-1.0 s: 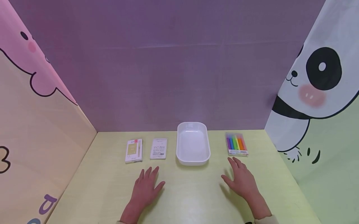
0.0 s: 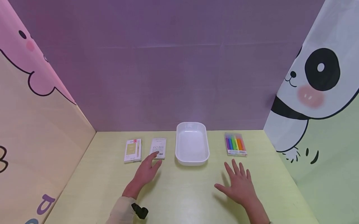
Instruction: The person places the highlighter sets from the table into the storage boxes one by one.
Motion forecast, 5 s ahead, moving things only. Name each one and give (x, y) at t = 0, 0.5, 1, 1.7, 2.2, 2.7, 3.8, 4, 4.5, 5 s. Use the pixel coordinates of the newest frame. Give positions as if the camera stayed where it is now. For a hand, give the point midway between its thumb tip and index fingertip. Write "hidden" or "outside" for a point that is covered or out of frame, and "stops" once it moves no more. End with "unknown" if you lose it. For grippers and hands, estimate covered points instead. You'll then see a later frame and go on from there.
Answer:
left hand: (156, 155) (160, 149) (161, 141) (163, 138) (165, 137) (167, 136) (170, 135) (170, 135) (172, 136) (173, 137)

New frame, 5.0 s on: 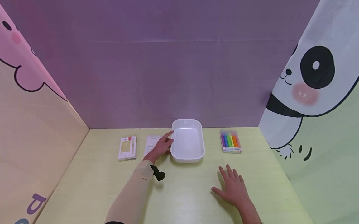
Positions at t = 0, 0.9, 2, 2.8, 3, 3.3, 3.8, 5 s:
right hand: (210, 175) (212, 172) (216, 167) (215, 163) (214, 162) (214, 160) (214, 156) (218, 150)

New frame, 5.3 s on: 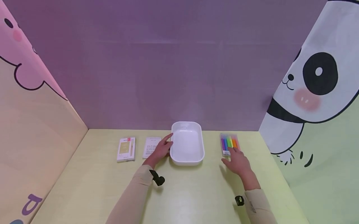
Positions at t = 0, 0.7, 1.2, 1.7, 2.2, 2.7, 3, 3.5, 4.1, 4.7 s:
right hand: (220, 152) (222, 150) (224, 147) (223, 147) (220, 147) (221, 147) (221, 147) (222, 146) stops

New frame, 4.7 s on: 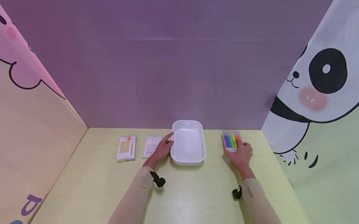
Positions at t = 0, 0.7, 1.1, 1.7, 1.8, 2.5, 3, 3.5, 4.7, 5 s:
clear pack of rainbow highlighters: (233, 141) (232, 137) (233, 135) (233, 132) (232, 131) (227, 130) (222, 130) (218, 129) (211, 130) (210, 130)
right hand: (225, 143) (226, 140) (226, 138) (225, 135) (225, 135) (219, 135) (214, 134) (212, 134) (205, 135) (203, 135)

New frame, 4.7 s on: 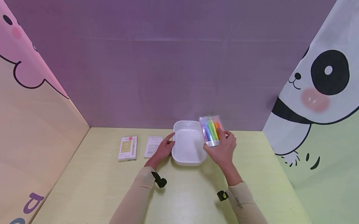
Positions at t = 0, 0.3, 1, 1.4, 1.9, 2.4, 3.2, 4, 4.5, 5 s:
clear pack of rainbow highlighters: (212, 131) (211, 131) (207, 131) (205, 130) (201, 131) (199, 131) (196, 132) (193, 133) (191, 135) (189, 139)
right hand: (206, 135) (205, 135) (201, 135) (199, 135) (197, 136) (194, 136) (191, 136) (188, 137) (187, 138) (185, 140)

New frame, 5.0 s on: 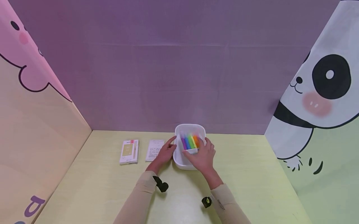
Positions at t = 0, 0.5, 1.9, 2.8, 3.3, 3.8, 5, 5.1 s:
clear pack of rainbow highlighters: (191, 142) (190, 150) stops
right hand: (186, 143) (191, 144) (198, 147) (198, 146) (199, 145) (199, 144) stops

